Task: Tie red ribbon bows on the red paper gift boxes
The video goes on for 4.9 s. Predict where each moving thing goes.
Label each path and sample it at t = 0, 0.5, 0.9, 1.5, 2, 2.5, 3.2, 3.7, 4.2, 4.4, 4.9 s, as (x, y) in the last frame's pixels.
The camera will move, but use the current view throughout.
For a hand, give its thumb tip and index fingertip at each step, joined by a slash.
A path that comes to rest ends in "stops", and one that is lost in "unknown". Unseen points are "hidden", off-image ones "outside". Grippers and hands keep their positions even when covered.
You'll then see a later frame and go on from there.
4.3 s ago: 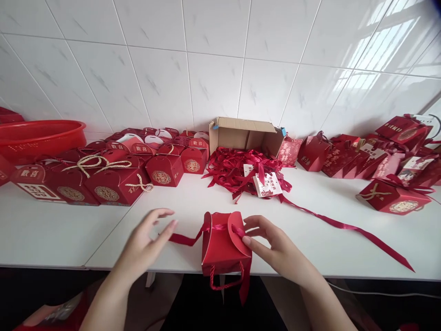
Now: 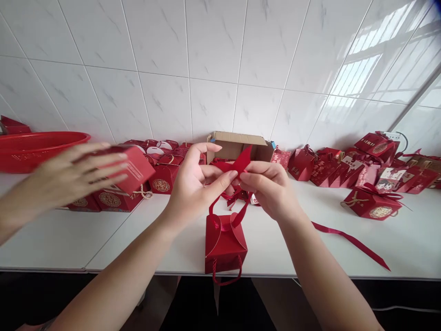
red satin bow ribbon: (233, 172) (225, 188) (230, 193) (227, 228) (224, 229) (223, 226) (228, 219) (223, 219) (222, 221) (222, 207) (218, 213)
left hand: (236, 173)/(222, 152) (214, 176)/(221, 167) (193, 187)/(183, 161) (207, 230)/(203, 222) (210, 222)/(194, 239) (209, 215)/(196, 223) (219, 215)/(215, 207) (214, 216)/(206, 226) (212, 217)/(217, 228) (224, 206)/(230, 205) (213, 218)/(214, 220)
right hand: (238, 173)/(233, 178) (239, 187)/(225, 191) (274, 190)/(271, 200) (261, 210)/(256, 217) (240, 229)/(252, 245) (250, 229)/(252, 240) (227, 223)/(223, 222) (226, 218)/(222, 224) (222, 224)/(215, 226) (219, 223)/(223, 235) (221, 215)/(223, 221)

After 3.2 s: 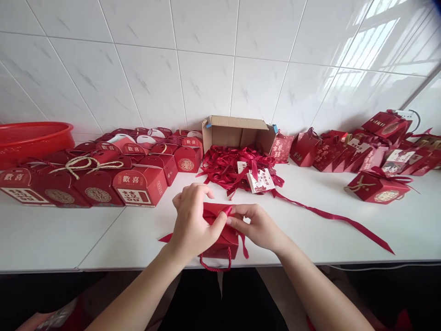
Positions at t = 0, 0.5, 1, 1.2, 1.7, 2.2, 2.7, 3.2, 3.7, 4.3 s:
red gift box with rope handle: (222, 234) (217, 234) (220, 239) (218, 241) (218, 241) (217, 242) (217, 241) (217, 240) (217, 245) (221, 245)
red satin bow ribbon: (227, 213) (221, 214) (220, 216) (220, 201) (216, 208) (214, 217) (218, 218) (218, 209) (225, 223) (223, 228)
left hand: (217, 210)/(212, 202) (211, 210)/(204, 221) (209, 213)/(215, 225) (222, 200)/(229, 199) (210, 214)/(212, 215) (210, 218)/(214, 217) (214, 216)/(216, 217) (216, 217)/(218, 215) (218, 218)/(223, 220) (216, 221)/(222, 225)
right hand: (226, 219)/(222, 216) (224, 213)/(221, 219) (221, 219)/(213, 221) (217, 219)/(222, 231) (219, 210)/(222, 215) (217, 221)/(213, 215) (219, 215)/(217, 228) (222, 212)/(215, 221) (236, 222)/(223, 210) (225, 217)/(222, 212)

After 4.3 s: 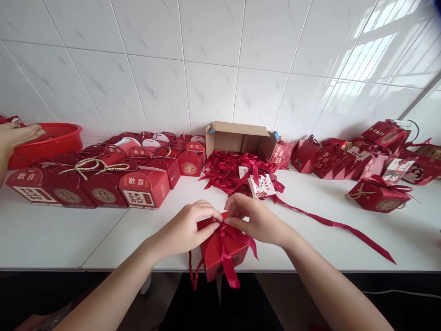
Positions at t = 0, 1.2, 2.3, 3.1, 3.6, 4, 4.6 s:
left hand: (218, 223)/(224, 227) (219, 234)/(219, 235) (229, 220)/(219, 230) (230, 229)/(224, 230) (232, 224)/(221, 231) (231, 230)/(213, 234) (230, 231)/(221, 236)
right hand: (227, 219)/(224, 215) (234, 233)/(219, 244) (235, 225)/(236, 224) (241, 217)/(249, 217) (240, 216)/(254, 217) (244, 216)/(268, 222) (245, 221)/(260, 224)

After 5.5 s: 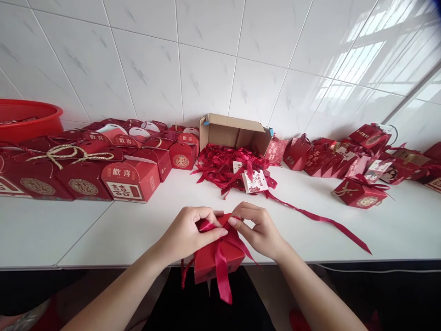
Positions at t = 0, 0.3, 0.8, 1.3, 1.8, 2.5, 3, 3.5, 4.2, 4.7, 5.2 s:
red gift box with rope handle: (218, 251) (220, 250) (218, 251) (215, 254) (330, 175) stops
red satin bow ribbon: (223, 234) (222, 232) (221, 235) (217, 239) (334, 166) stops
long red satin ribbon: (320, 218) (320, 218) (320, 218) (320, 218) (320, 218) (203, 225) (214, 149) hidden hidden hidden hidden
white card with red print: (255, 181) (255, 181) (255, 181) (255, 181) (255, 181) (255, 181) (255, 181) (255, 181) (219, 163) (202, 158) (200, 159)
white card with red print: (237, 167) (237, 167) (237, 167) (237, 167) (237, 167) (237, 167) (237, 167) (237, 167) (237, 167) (237, 167) (229, 171)
left hand: (226, 230)/(214, 234) (226, 226)/(211, 233) (222, 230)/(214, 230) (188, 224)/(189, 220) (191, 231)/(189, 224) (197, 248)/(209, 225) (196, 241)/(204, 228) (202, 224)/(214, 216) (220, 173)/(216, 161) (207, 169)/(200, 154) (201, 162)/(204, 160)
right hand: (230, 220)/(229, 229) (234, 215)/(228, 221) (239, 224)/(228, 214) (225, 296)/(240, 213) (295, 199)/(321, 193) (215, 291)/(197, 284) (240, 150)/(241, 143) (253, 173)/(255, 156) (232, 155)/(231, 155) (245, 163)/(246, 160) (229, 172)/(229, 172)

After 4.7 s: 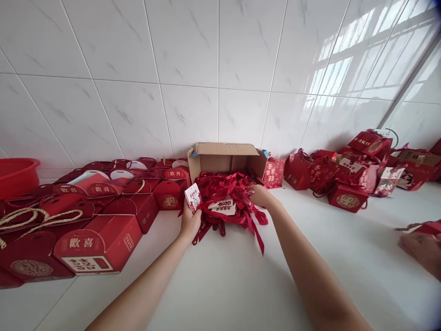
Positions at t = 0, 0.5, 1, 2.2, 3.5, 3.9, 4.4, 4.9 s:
pile of red ribbons: (225, 199) (223, 201) (223, 203) (226, 202) (225, 202) (221, 210) stops
white card with red print: (193, 197) (190, 200) (193, 198) (190, 199) (184, 218) stops
white card with red print: (223, 207) (225, 214) (219, 206) (269, 198) (276, 214) stops
small red candy packet: hidden hidden hidden hidden hidden (238, 182) (232, 197) outside
left hand: (201, 208)/(191, 191) (193, 202)/(197, 197) (197, 205)/(200, 200) (193, 209)/(186, 192) (217, 222)/(219, 224) (217, 220)/(220, 219) (216, 210)/(216, 208) outside
right hand: (244, 193)/(245, 190) (226, 211)/(226, 209) (230, 209)/(224, 204) (275, 190)/(271, 184) (227, 196)/(229, 200) (239, 176)/(230, 184) (225, 205)/(230, 191) (211, 226)/(202, 207)

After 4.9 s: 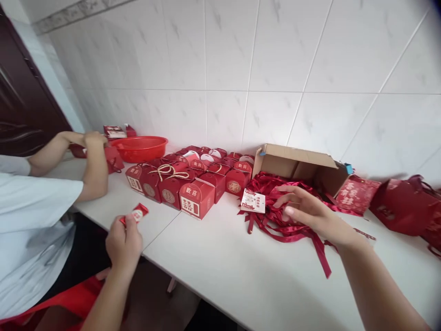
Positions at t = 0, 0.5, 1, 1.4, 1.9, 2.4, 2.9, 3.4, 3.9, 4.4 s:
pile of red ribbons: (283, 207) (283, 207) (290, 202) stops
small red candy packet: (136, 215) (128, 191) (128, 191) hidden hidden hidden hidden hidden hidden hidden
left hand: (133, 213)/(139, 215) (159, 219)/(142, 219) (278, 231)/(286, 218) (265, 217)/(267, 218) (269, 220)/(267, 215) (267, 217)/(268, 211) (265, 216)/(267, 214) (269, 211)/(268, 193) (273, 238)/(294, 219) (278, 215)/(297, 225)
right hand: (285, 206)/(276, 191) (319, 201)/(308, 177) (293, 209)/(287, 204) (290, 211)/(293, 210) (283, 207)/(280, 205) (284, 200)/(284, 202) (355, 174)/(348, 176) (291, 199)/(282, 192) (262, 246)/(262, 253) (257, 248)/(255, 254)

